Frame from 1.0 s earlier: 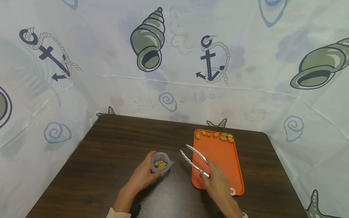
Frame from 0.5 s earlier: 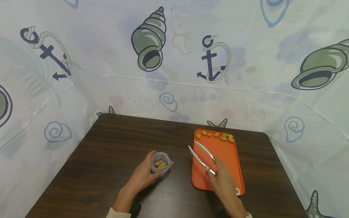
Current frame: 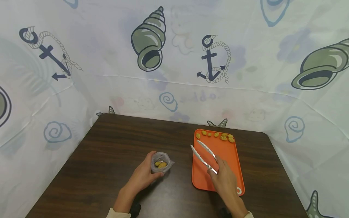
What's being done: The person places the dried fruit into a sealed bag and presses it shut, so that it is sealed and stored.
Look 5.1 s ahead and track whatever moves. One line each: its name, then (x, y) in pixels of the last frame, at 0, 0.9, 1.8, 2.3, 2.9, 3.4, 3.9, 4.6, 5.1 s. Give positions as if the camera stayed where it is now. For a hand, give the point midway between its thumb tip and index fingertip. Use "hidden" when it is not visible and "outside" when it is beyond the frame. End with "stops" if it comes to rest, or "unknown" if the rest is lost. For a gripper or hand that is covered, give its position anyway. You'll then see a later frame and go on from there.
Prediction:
metal tongs: (210, 162) (210, 155) (212, 153) (212, 151) (211, 151) (210, 150) (212, 151) (213, 153) (213, 154)
right hand: (206, 163) (206, 156) (207, 154) (207, 152) (207, 152) (205, 151) (208, 152) (208, 153) (207, 156)

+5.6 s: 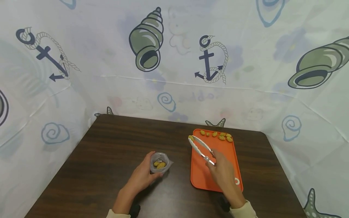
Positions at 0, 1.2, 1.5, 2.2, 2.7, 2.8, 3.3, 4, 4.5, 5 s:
metal tongs: (208, 155) (198, 160) (194, 163) (185, 168) (188, 165) (191, 164) (198, 162) (208, 159) (212, 156) (215, 153)
yellow-green dried fruit: (191, 138) (177, 144) (172, 148) (162, 158) (159, 162) stops
right hand: (203, 157) (194, 162) (190, 165) (182, 170) (186, 166) (187, 165) (193, 162) (203, 159) (208, 157) (210, 154)

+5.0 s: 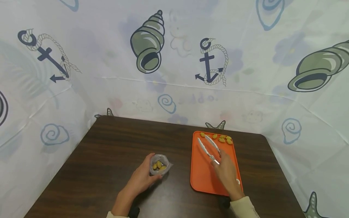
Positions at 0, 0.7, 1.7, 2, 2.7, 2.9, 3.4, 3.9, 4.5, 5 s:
metal tongs: (215, 155) (217, 151) (213, 147) (213, 147) (215, 150) (215, 151) (215, 153) (213, 155) (210, 157) (206, 159)
yellow-green dried fruit: (202, 134) (202, 134) (202, 134) (202, 135) (202, 137) (202, 137) (200, 138) (198, 139) (193, 139) (189, 142)
right hand: (210, 156) (211, 151) (210, 147) (210, 148) (210, 151) (209, 152) (208, 154) (206, 155) (203, 157) (199, 161)

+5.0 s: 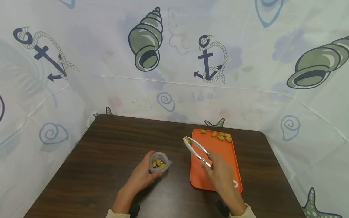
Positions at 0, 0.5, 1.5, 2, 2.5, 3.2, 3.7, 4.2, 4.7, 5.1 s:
metal tongs: (206, 157) (199, 161) (188, 167) (183, 169) (187, 166) (198, 163) (204, 161) (212, 159) (216, 159) (219, 158)
yellow-green dried fruit: (188, 140) (180, 145) (167, 155) (162, 158) (161, 162) stops
right hand: (199, 158) (193, 163) (184, 169) (179, 170) (183, 166) (193, 163) (199, 161) (207, 160) (211, 159) (214, 159)

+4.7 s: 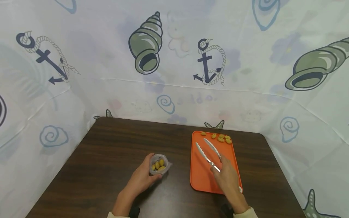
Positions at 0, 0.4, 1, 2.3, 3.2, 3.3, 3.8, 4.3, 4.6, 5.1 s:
metal tongs: (215, 161) (218, 160) (224, 159) (232, 155) (232, 155) (231, 155) (228, 158) (225, 161) (223, 161) (220, 162)
yellow-green dried fruit: (221, 140) (221, 140) (221, 140) (221, 140) (220, 141) (219, 141) (215, 142) (210, 142) (207, 142) (201, 142)
right hand: (211, 160) (214, 160) (221, 159) (228, 155) (227, 156) (227, 156) (225, 160) (220, 162) (218, 162) (214, 162)

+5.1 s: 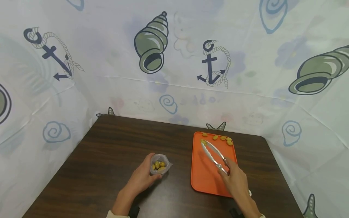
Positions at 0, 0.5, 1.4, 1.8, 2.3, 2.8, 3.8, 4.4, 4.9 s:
metal tongs: (221, 163) (216, 163) (207, 165) (202, 167) (196, 170) (189, 173) (196, 169) (204, 166) (210, 162)
yellow-green dried fruit: (203, 142) (197, 144) (184, 147) (180, 150) (173, 154) (165, 159) (163, 164) stops
right hand: (215, 163) (211, 164) (202, 167) (198, 169) (193, 172) (187, 174) (192, 171) (199, 166) (204, 163)

